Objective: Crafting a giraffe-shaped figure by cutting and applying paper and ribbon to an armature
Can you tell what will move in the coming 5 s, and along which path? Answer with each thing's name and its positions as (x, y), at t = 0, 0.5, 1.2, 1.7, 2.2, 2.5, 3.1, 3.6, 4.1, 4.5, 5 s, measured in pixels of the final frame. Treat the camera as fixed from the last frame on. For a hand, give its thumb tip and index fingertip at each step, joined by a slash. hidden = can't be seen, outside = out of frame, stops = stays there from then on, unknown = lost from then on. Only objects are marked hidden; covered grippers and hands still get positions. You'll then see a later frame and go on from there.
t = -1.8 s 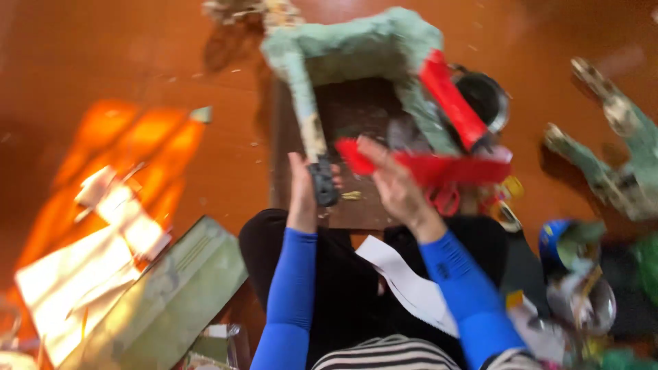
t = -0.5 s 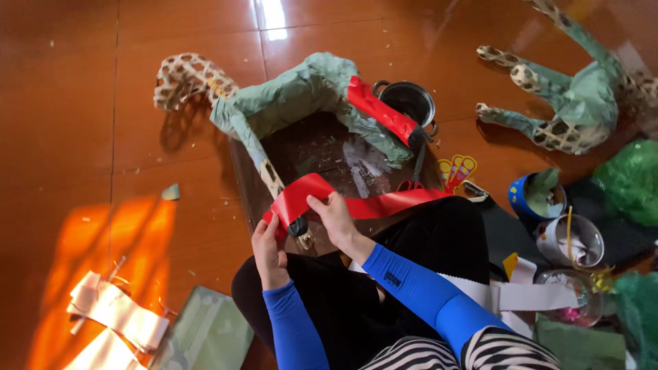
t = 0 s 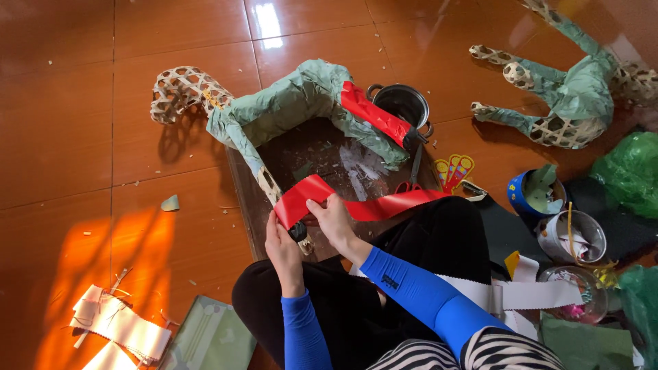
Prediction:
green paper-covered giraffe figure: (286, 103) (264, 112) (265, 114) (263, 122) (251, 135) (257, 132) (257, 135) (245, 140) (250, 135) (259, 136) (256, 140)
red ribbon strip with white backing: (360, 210) (368, 212) (364, 213) (315, 215) (256, 163) (294, 208) (315, 208) (293, 218) (224, 186) (291, 200) (276, 208)
left hand: (278, 221)/(275, 208) (292, 216)/(282, 213) (275, 220)/(287, 211) (269, 235)/(230, 230) (316, 197)/(316, 160) (278, 230)/(251, 234) (289, 236)/(268, 235) (285, 237)/(242, 231) (273, 175)/(275, 169) (273, 222)/(243, 223) (274, 235)/(246, 230)
right hand: (297, 204)/(307, 209) (319, 200)/(319, 218) (263, 210)/(279, 195) (274, 210)/(263, 225) (269, 240)/(280, 221) (278, 225)/(289, 236) (323, 214)/(329, 207) (251, 230)/(257, 236) (254, 236)/(263, 206) (274, 216)/(278, 223) (259, 230)/(260, 226)

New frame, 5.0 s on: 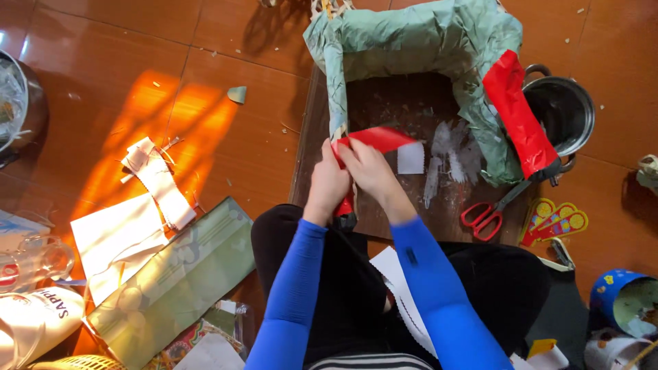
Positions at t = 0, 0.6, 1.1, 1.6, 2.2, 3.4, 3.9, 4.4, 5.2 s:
green paper-covered giraffe figure: (396, 43) (396, 37) (398, 40) (392, 44) (393, 36) (380, 43) (384, 44) (402, 40) (413, 33)
red ribbon strip with white backing: (370, 139) (318, 150) (369, 118) (350, 131) (349, 155) (348, 166) (357, 185) (358, 176) (348, 171)
left hand: (353, 167)/(328, 142) (309, 114)/(268, 86) (345, 133)/(331, 123) (350, 142)/(336, 131) (368, 157)/(328, 119) (350, 122)/(336, 116) (354, 132)/(328, 111) (322, 105)/(280, 77) (320, 96)/(295, 67)
right hand: (340, 155)/(344, 148) (325, 144)/(347, 117) (356, 126)/(364, 144) (392, 137)/(393, 135) (331, 101)/(337, 123) (355, 111)/(356, 121) (344, 109)/(338, 120) (338, 91)/(334, 103) (602, 113)/(606, 126)

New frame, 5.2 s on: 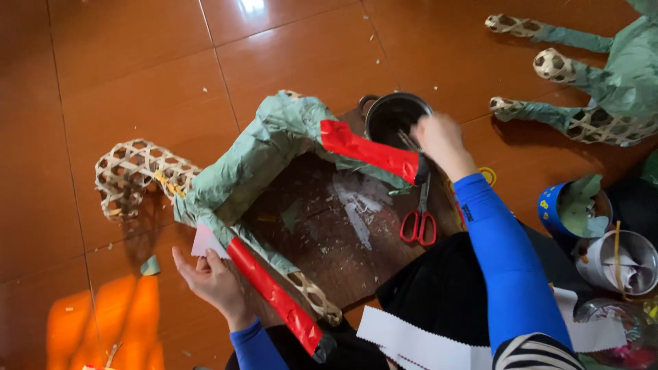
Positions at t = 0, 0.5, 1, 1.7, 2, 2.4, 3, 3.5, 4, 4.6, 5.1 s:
red ribbon strip with white backing: (271, 290) (271, 291) (272, 298) (287, 281) (283, 283) (280, 285) (266, 267) (268, 267) (279, 263) (275, 270) (271, 269)
thin glue stick: (408, 142) (419, 126) (407, 132) (271, 232) (256, 219) (254, 209) hidden hidden hidden hidden hidden
left hand: (208, 253)/(173, 246) (217, 249)/(195, 240) (222, 250)/(213, 238) (247, 241)/(213, 228) (251, 245)/(210, 228) (244, 246)/(204, 232) (193, 253)/(202, 224) (212, 239)/(203, 228) (248, 227)/(228, 229) (247, 226)/(229, 226) (224, 233)/(214, 229)
right hand: (410, 128)/(421, 132) (438, 140)/(438, 138) (438, 138)/(428, 138) (302, 236)/(292, 232) (291, 223)/(280, 223) (288, 214)/(273, 213) (374, 127)/(372, 115) (230, 210)/(244, 210) (249, 202)/(255, 211) (232, 203)/(224, 226) (266, 234)/(259, 238)

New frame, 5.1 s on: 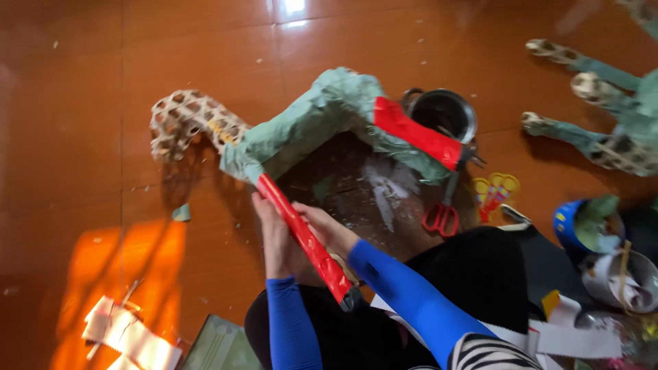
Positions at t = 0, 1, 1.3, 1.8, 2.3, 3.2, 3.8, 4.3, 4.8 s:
green paper-covered giraffe figure: (296, 129) (206, 72) (197, 163) (213, 169) (209, 160) (235, 159) stops
red ribbon strip with white backing: (303, 236) (335, 142) (325, 237) (317, 238) (307, 230) (315, 231) stops
dark paper sheet: hidden hidden (549, 263) (549, 263) (549, 263) (513, 271) (392, 279) (376, 291) (378, 294)
dark paper sheet: hidden hidden hidden hidden hidden hidden (397, 215) (354, 221) (353, 227)
left hand: (265, 195)/(250, 192) (219, 269)/(233, 244) (302, 251)/(288, 229) (277, 266)/(285, 253) (277, 258)/(269, 245) (318, 250)/(338, 240) (357, 264)/(352, 249) (349, 267)/(337, 253) (339, 268)/(339, 261)
right hand: (297, 208)/(288, 211) (397, 218)/(364, 195) (484, 241)/(485, 239) (496, 273)/(495, 269) (485, 264)/(486, 266) (519, 254)/(514, 257) (372, 297)/(358, 280) (374, 233)/(371, 205) (356, 237)/(355, 214)

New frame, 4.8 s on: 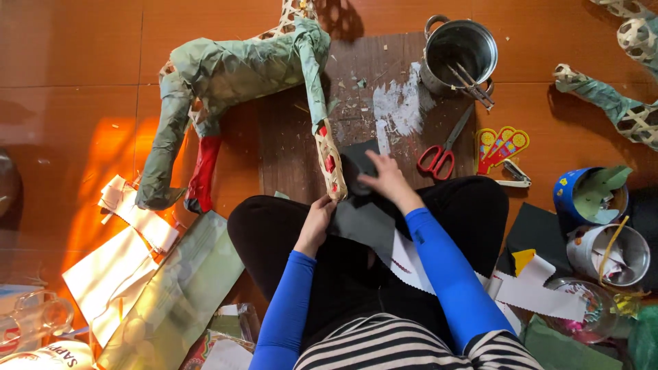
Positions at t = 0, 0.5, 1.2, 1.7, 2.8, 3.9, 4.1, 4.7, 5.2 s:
green paper-covered giraffe figure: (252, 68) (252, 68) (252, 68) (252, 68) (246, 88) (248, 117) (252, 115) (258, 110) (252, 124)
dark paper sheet: (362, 221) (337, 232) (320, 221) (266, 241) (306, 240) (326, 234) (332, 224) (338, 216) (342, 220)
dark paper sheet: (362, 164) (411, 132) (385, 155) stops
left hand: (338, 201)/(340, 195) (305, 228)/(305, 219) (310, 202)/(320, 198) (297, 201)/(326, 199) (318, 181)/(302, 164) (341, 208)/(327, 193) (342, 207)/(329, 194) (342, 208)/(330, 196) (338, 203)/(328, 196)
right hand: (363, 176)/(367, 153) (396, 156)/(408, 151) (362, 205)/(362, 182) (338, 205)/(344, 199) (330, 162)/(328, 157) (340, 223)/(346, 226) (340, 223)/(344, 214) (337, 224)/(339, 212) (336, 211)/(332, 206)

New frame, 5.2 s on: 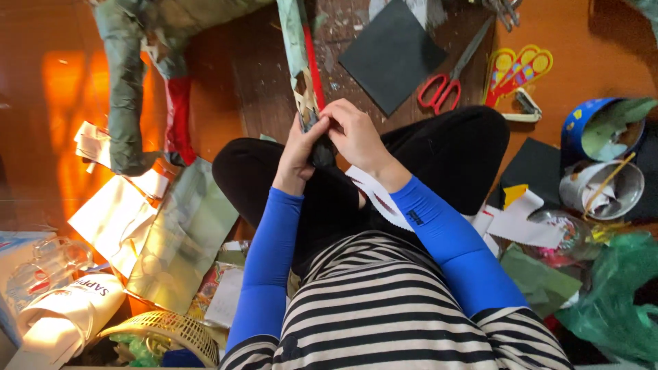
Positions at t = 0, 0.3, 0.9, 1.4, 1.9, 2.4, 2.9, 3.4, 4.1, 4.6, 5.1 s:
green paper-covered giraffe figure: (211, 12) (205, 10) outside outside outside outside outside outside outside stops
red ribbon strip with white backing: (313, 67) (316, 78) (325, 76) (324, 77) (333, 75) (330, 70) (330, 73) (318, 76) (300, 80) (300, 80) hidden
dark paper sheet: (319, 144) (318, 139) (323, 142) (323, 148) (323, 150) (322, 152) (329, 153) (332, 133) (338, 140) (342, 144) (342, 144)
red ribbon strip with white backing: (382, 195) (382, 195) (410, 197) (393, 169) (492, 50) (503, 35) (522, 44) (494, 64) (424, 122) (422, 105) (428, 99)
left hand: (328, 115)/(317, 108) (333, 121)/(316, 113) (338, 127)/(324, 117) (336, 125)/(325, 114) (331, 134)/(329, 118) (329, 134)/(325, 114) (336, 134)/(334, 123) (329, 100)/(331, 92) (321, 119)/(322, 122) (315, 119)/(321, 124) (324, 120)/(319, 118)
right hand: (326, 126)/(319, 121) (360, 146)/(361, 134) (377, 164)/(385, 157) (390, 138)/(389, 135) outside outside outside (416, 52)/(400, 21) (340, 147)/(330, 120) (371, 118)/(372, 126) (361, 116)/(368, 112)

